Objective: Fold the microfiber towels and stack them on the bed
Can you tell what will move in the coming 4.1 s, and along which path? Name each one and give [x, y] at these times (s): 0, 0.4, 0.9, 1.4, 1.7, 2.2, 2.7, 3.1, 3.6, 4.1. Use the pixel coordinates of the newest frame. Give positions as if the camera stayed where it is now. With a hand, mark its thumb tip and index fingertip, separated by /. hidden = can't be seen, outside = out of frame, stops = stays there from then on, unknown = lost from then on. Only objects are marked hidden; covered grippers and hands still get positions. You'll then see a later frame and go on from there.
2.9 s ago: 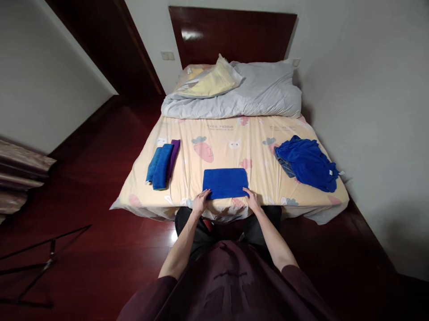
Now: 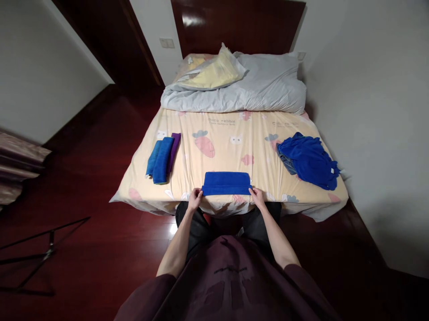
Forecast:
right hand: [249, 189]/[252, 195] [249, 189]/[251, 195] [248, 189]/[250, 192] [248, 190]/[252, 190] [247, 190]/[252, 193] [248, 190]/[248, 191] [248, 191]/[245, 189] [248, 193]/[245, 189] [249, 195]/[246, 187] [250, 193]/[247, 186]

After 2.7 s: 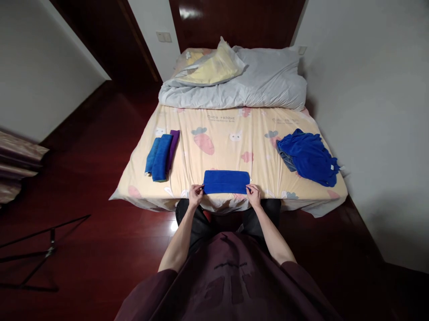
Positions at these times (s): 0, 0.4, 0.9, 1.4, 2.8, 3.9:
left hand: [202, 190]/[204, 186] [205, 192]/[206, 185] [202, 192]/[205, 183] [203, 188]/[204, 182] [201, 184]/[202, 189] [214, 181]/[214, 189]
right hand: [248, 188]/[245, 186] [248, 189]/[245, 185] [249, 192]/[246, 184] [249, 190]/[247, 183] [248, 183]/[249, 184] [238, 187]/[236, 179]

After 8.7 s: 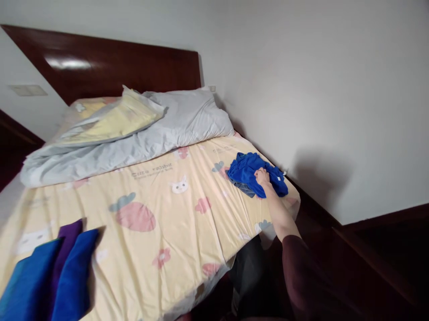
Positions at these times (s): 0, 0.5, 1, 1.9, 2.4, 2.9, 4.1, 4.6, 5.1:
blue microfiber towel: [253, 170] [249, 176] [223, 232] [218, 269] [209, 278] [212, 290] outside outside outside
right hand: [257, 178]/[255, 177] [250, 197]/[248, 198] [215, 276]/[212, 279] outside outside outside [259, 318]/[258, 319] outside [270, 319]/[271, 320]

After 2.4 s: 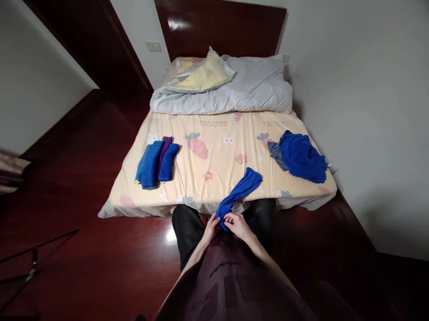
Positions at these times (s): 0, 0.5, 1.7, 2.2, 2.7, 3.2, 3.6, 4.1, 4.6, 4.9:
blue microfiber towel: [237, 193] [238, 197] [234, 227] [199, 218] [194, 229] [203, 209] [211, 182] [221, 200] [226, 149] [223, 156]
left hand: [221, 217]/[221, 215] [225, 222]/[223, 216] [193, 224]/[192, 225] [128, 212]/[131, 208] [114, 221]/[117, 219] [119, 202]/[117, 199] [115, 186]/[116, 182] [123, 183]/[126, 183] [139, 137]/[145, 136] [151, 170]/[159, 168]
right hand: [225, 221]/[222, 220] [239, 212]/[236, 215] [264, 217]/[262, 220] [259, 234]/[265, 234] [268, 232]/[269, 233] [286, 198]/[278, 195] [303, 178]/[298, 174] [314, 178]/[311, 178] [311, 142]/[308, 136] [296, 163]/[292, 160]

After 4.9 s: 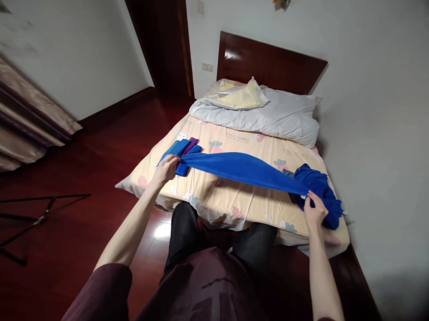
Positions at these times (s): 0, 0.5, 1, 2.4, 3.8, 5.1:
blue microfiber towel: [240, 169] [232, 183] [232, 188] [233, 187] [232, 183] [233, 170]
left hand: [176, 163]/[182, 163] [183, 190]/[185, 190] [180, 196]/[181, 198] [209, 189]/[210, 179] [193, 185]/[192, 176] [194, 184]/[192, 175]
right hand: [309, 197]/[306, 194] [281, 214]/[279, 212] [282, 222]/[279, 220] [238, 193]/[240, 186] [278, 184]/[278, 185] [222, 183]/[224, 172]

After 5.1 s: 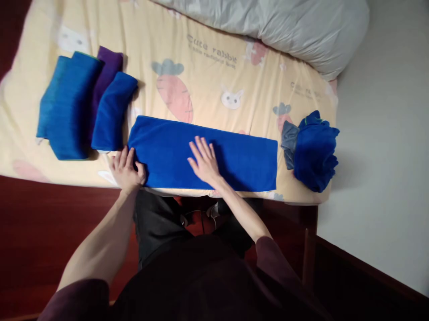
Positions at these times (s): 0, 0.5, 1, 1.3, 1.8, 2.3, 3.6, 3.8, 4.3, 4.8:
left hand: [142, 163]/[133, 147] [142, 164]/[133, 147] [142, 163]/[134, 147] [139, 161]/[139, 153] [141, 163]/[134, 148] [141, 162]/[133, 148] [139, 162]/[134, 147] [138, 162]/[134, 146] [179, 170]/[180, 154] [216, 158]/[220, 146]
right hand: [192, 159]/[191, 140] [186, 165]/[184, 150] [236, 149]/[241, 139] [260, 146]/[266, 139] [224, 169]/[228, 157] [264, 172]/[271, 165] [229, 173]/[236, 163] stops

